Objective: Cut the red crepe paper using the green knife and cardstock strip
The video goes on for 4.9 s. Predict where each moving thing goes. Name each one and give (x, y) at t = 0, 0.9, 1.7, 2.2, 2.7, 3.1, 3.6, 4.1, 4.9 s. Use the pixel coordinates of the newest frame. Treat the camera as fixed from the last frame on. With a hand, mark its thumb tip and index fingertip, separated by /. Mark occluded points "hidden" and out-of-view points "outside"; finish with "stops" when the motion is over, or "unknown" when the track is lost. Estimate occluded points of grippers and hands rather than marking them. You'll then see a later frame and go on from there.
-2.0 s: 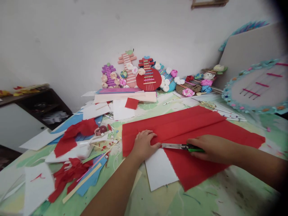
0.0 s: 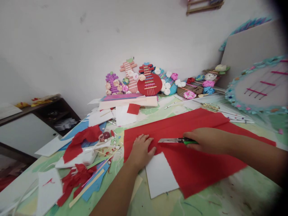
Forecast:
green utility knife: (185, 141) (182, 138) (182, 143) (185, 146) (183, 143) (180, 144) (180, 144) (182, 146) (185, 148)
left hand: (155, 147)/(152, 139) (153, 145)/(148, 137) (152, 144)/(149, 137) (156, 145)/(157, 140) (149, 137)/(146, 130) (148, 132)/(145, 128) (147, 132)/(146, 130) (149, 135)/(147, 133) (148, 135)/(146, 132)
right hand: (190, 146)/(190, 145) (184, 142)/(184, 140) (179, 147)/(179, 144) (183, 152)/(182, 148) (179, 148)/(176, 143) (176, 149)/(173, 145) (177, 150)/(174, 146) (178, 152)/(175, 148) (180, 154)/(177, 148)

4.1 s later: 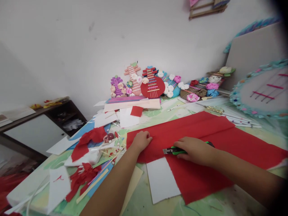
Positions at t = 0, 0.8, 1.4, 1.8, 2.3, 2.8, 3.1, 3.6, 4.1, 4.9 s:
green utility knife: (184, 149) (186, 152) (186, 151) (186, 152) (187, 153) (190, 157) (191, 158) (194, 160) (193, 160) (197, 163)
left hand: (151, 137)/(149, 135) (150, 137)/(148, 135) (163, 142)/(162, 135) stops
right hand: (179, 156)/(177, 151) (182, 157)/(179, 151) (182, 157)/(178, 153) (182, 158)/(178, 153) (184, 158)/(178, 153) (186, 161)/(184, 158) (187, 161)/(184, 158) (192, 164)/(188, 159) (192, 164)/(188, 160) (196, 167)/(191, 162)

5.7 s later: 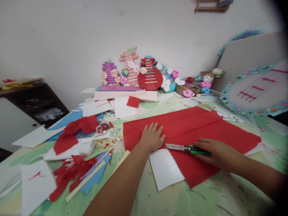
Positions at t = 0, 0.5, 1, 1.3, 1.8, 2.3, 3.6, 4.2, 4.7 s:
green utility knife: (197, 150) (194, 149) (192, 145) (192, 144) (191, 141) (187, 141) (188, 147) stops
left hand: (166, 135)/(162, 126) (164, 132)/(160, 124) (162, 143)/(159, 144) (159, 145)/(156, 147) (159, 146)/(158, 148) (161, 146)/(160, 148) (158, 136)/(156, 128) (159, 138)/(156, 128) (157, 136)/(156, 131)
right hand: (195, 154)/(191, 150) (193, 152)/(188, 148) (191, 149)/(186, 145) (190, 148)/(185, 144) (190, 146)/(187, 144) (185, 146)/(183, 144) (184, 151)/(182, 149) (186, 151)/(183, 149) (186, 149)/(181, 145)

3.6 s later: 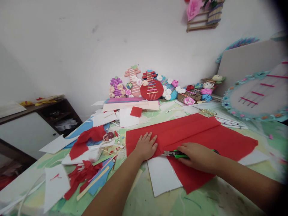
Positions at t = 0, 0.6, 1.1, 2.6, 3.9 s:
left hand: (157, 144)/(156, 136) (158, 146)/(156, 136) (156, 143)/(156, 139) (160, 150)/(159, 154) (147, 139)/(145, 137)
right hand: (180, 158)/(180, 156) (182, 159)/(180, 156) (183, 157)/(179, 153) (176, 156)/(175, 153) (175, 155)/(173, 153)

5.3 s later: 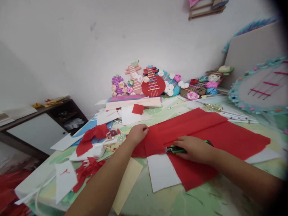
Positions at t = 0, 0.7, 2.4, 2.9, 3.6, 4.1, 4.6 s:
green utility knife: (183, 148) (182, 147) (179, 146) (179, 147) (180, 148) (181, 148) (186, 142)
left hand: (149, 130)/(148, 128) (149, 131)/(148, 129) (147, 130)/(146, 128) (147, 132)/(146, 129) (148, 132)/(147, 130) (150, 138)/(149, 130) (148, 135)/(147, 134)
right hand: (177, 153)/(176, 150) (176, 151)/(175, 148) (174, 151)/(170, 147) (175, 151)/(171, 147) (174, 152)/(172, 149) (174, 151)/(171, 147) (184, 145)/(182, 143)

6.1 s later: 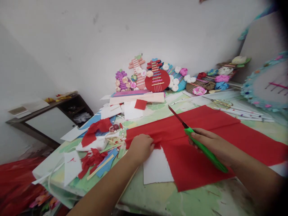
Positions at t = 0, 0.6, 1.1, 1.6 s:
green utility knife: (194, 136) (187, 144) (185, 142) (196, 142)
large red crepe paper sheet: (195, 136) (195, 138) (189, 141) (184, 142)
left hand: (152, 144)/(151, 148) (159, 189)/(160, 187) (157, 188)/(161, 189) (156, 188)/(161, 190)
right hand: (190, 133)/(186, 137) (185, 148)/(180, 142) (182, 145)/(174, 141) (197, 146)/(189, 139)

